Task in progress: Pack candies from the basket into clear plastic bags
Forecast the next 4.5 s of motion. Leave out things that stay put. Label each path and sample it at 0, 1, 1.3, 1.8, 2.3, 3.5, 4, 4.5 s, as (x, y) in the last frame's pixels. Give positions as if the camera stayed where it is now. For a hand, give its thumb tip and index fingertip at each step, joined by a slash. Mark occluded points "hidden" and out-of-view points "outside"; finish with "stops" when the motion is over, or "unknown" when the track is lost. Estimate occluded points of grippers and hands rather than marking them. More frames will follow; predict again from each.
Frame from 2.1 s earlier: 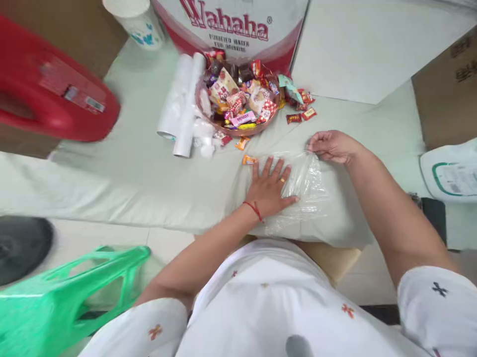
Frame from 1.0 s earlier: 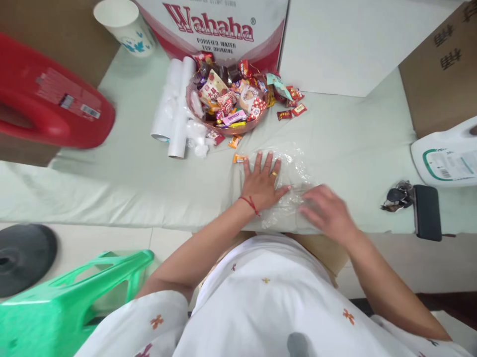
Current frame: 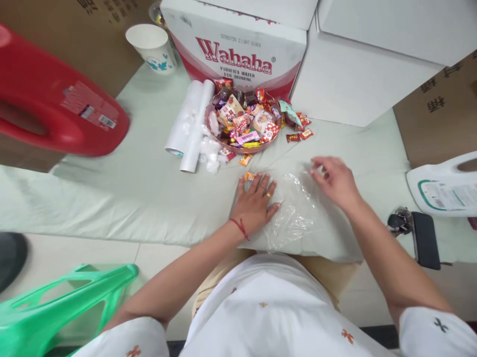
clear plastic bag: (292, 208) (289, 219) (291, 218) (295, 215) (296, 220) (301, 218) (294, 213) (288, 206)
mint green snack packet: (290, 113) (287, 198) (289, 197) (289, 197) (291, 198) (293, 200) (295, 202) (288, 200)
left hand: (279, 204)/(277, 183) (267, 197)/(273, 178) (258, 185)/(262, 174) (271, 182)/(270, 180) (271, 208)/(274, 209) (282, 216)/(290, 208) (278, 214)/(288, 209) (277, 235)/(288, 212)
right hand: (312, 172)/(308, 163) (294, 197)/(296, 193) (304, 178)/(303, 170) (294, 172)/(293, 174) (306, 183)/(300, 187) (322, 232)/(314, 227) (315, 199)/(311, 202) (300, 191)/(299, 194)

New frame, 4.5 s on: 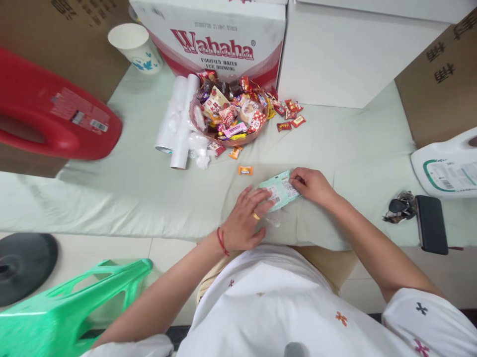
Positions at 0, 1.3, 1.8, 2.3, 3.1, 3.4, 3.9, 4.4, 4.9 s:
clear plastic bag: (280, 196) (297, 186) (291, 187) (255, 199) (257, 200) (254, 198) (259, 197) stops
mint green snack packet: (279, 190) (280, 186) (279, 187) (267, 189) stops
left hand: (268, 226)/(278, 202) (281, 205)/(289, 189) (282, 205)/(290, 190) (241, 204)/(254, 189) (240, 199)/(247, 200) (228, 202)/(239, 203) (252, 203)/(252, 206) (255, 196)/(254, 200) (264, 204)/(258, 199)
right hand: (292, 181)/(292, 184) (310, 166)/(314, 167) (296, 173)/(304, 176) (265, 194)/(267, 180) (271, 204)/(263, 182) stops

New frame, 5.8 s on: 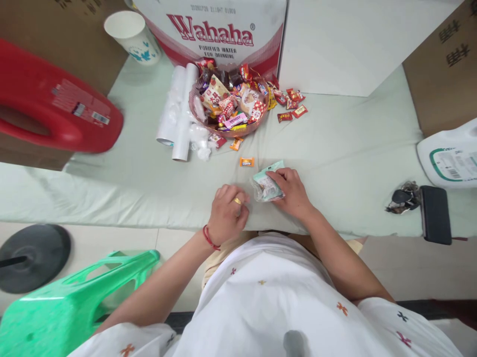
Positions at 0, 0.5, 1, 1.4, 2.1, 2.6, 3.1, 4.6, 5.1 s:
clear plastic bag: (260, 187) (260, 188) (269, 187) (262, 186) (260, 189) (260, 189) (272, 187) (269, 188) (275, 181)
left hand: (245, 204)/(249, 206) (253, 187)/(249, 200) (288, 202)/(272, 190) (249, 191)/(244, 191) (246, 194)/(259, 188) (251, 193)/(254, 192) (276, 186)/(274, 188) (254, 198)/(272, 175) (267, 186)/(274, 180)
right hand: (271, 194)/(266, 174) (270, 194)/(267, 171) (273, 194)/(268, 173) (270, 194)/(267, 173) (271, 194)/(269, 171) (271, 194)/(270, 171) (277, 195)/(272, 185) (290, 199)/(271, 181) (285, 187)/(277, 167)

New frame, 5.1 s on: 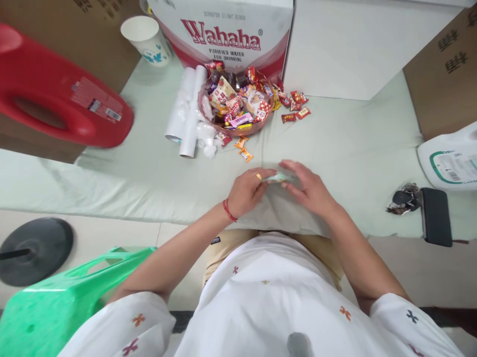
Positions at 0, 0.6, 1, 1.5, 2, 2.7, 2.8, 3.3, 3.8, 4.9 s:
clear plastic bag: (277, 178) (317, 213) (415, 78) hidden hidden hidden hidden hidden hidden hidden
mint green snack packet: (277, 178) (318, 213) (415, 78) hidden hidden hidden hidden hidden hidden hidden
crumpled clear plastic bag: hidden hidden hidden (207, 147) (204, 146) (276, 193) (277, 194) (280, 191) (283, 189) (292, 192)
left hand: (270, 182)/(276, 177) (265, 193)/(265, 192) (256, 197)/(256, 199) (215, 169)/(215, 168) (202, 141)/(201, 140) (269, 189)/(262, 193) (265, 186)/(258, 191) (258, 180)/(249, 187) (246, 185)/(241, 191) (300, 186)/(298, 190)
right hand: (287, 184)/(280, 164) (322, 212)/(320, 208) (456, 88)/(451, 96) (323, 201)/(330, 215) (319, 208)/(325, 219) (278, 198)/(276, 192) (281, 200)/(279, 195) (303, 197)/(301, 203) (322, 185)/(324, 192) (322, 199)/(324, 208)

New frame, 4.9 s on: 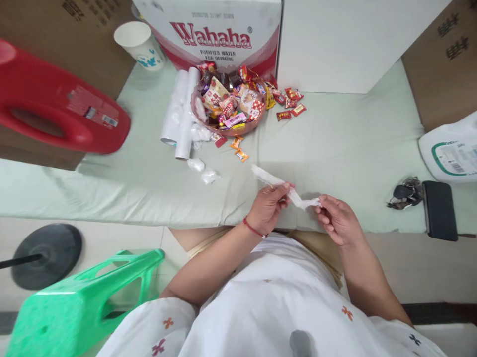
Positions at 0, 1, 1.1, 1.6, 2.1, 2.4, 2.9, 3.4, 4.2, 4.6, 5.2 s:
crumpled clear plastic bag: (288, 190) (275, 186) (276, 188) (280, 193) (284, 198) (287, 200) (287, 206) (279, 203) (277, 201) (279, 192) (278, 188)
left hand: (294, 183)/(293, 187) (265, 175)/(278, 179) (267, 179)/(276, 182) (275, 188)/(273, 196) (284, 198)/(284, 206) (281, 198)/(277, 211) (280, 199)/(278, 208) (272, 182)/(273, 194) (258, 183)/(272, 195) (281, 200)/(277, 214) (277, 193)/(269, 203)
right hand: (318, 196)/(321, 205) (294, 211)/(295, 216) (293, 211)/(293, 216) (307, 226)/(297, 216) (286, 197)/(286, 199) (295, 191)/(296, 192) (288, 190)/(289, 194) (284, 199)/(282, 201) (285, 182)/(286, 188) (294, 175)/(294, 179) (282, 197)/(289, 206)

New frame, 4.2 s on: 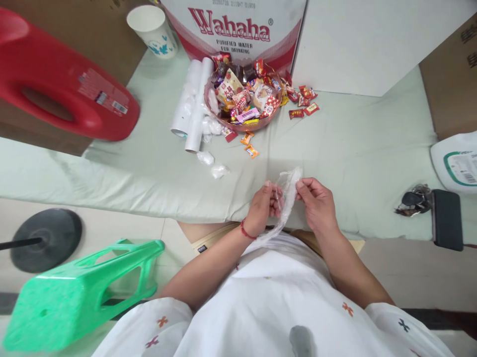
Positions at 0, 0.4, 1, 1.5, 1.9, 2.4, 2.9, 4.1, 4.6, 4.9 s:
crumpled clear plastic bag: (287, 200) (290, 191) (289, 188) (296, 193) (299, 191) (297, 187) (298, 189) (292, 193) (292, 197) (292, 202)
left hand: (270, 181)/(281, 194) (292, 200)/(286, 213) (289, 192)/(278, 201) (299, 199)/(287, 209) (295, 190)/(290, 199) (288, 183)/(284, 194) (289, 186)/(286, 196) (286, 185)/(281, 195) (279, 183)/(272, 191) (278, 186)/(272, 194)
right hand: (297, 182)/(297, 187) (308, 175)/(306, 179) (294, 196)/(299, 207) (300, 198)/(304, 208) (310, 189)/(299, 186) (306, 183)/(300, 190) (300, 188)/(298, 193) (298, 193)/(302, 197) (317, 206)/(321, 209) (317, 210)/(319, 213)

